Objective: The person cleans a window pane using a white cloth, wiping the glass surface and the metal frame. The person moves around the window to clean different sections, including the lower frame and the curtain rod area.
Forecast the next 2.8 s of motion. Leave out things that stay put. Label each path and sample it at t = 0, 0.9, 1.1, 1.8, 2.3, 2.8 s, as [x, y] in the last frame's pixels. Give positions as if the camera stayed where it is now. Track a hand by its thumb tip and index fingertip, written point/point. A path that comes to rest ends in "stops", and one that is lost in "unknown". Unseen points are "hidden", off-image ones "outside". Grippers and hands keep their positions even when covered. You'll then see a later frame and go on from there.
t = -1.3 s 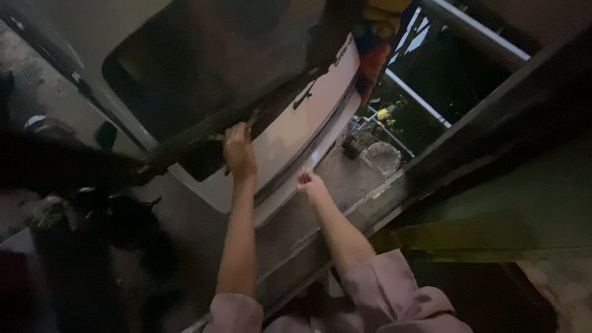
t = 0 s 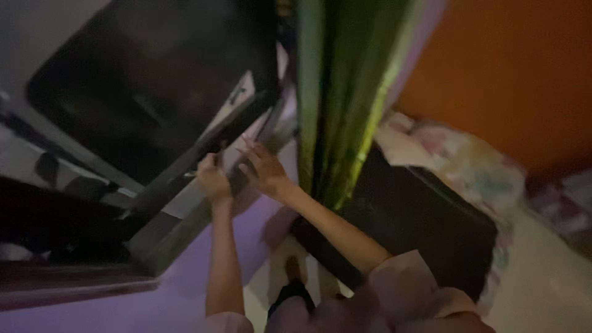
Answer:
left hand: [216, 158]/[216, 155] [287, 256]/[286, 263] [307, 264]/[306, 262] [363, 281]/[359, 296] [392, 308]/[388, 307] [379, 290]/[377, 289]
right hand: [242, 166]/[240, 145] [302, 232]/[304, 229] [334, 246]/[338, 243] [396, 306]/[395, 304] [413, 320]/[413, 315] [444, 297]/[443, 292]

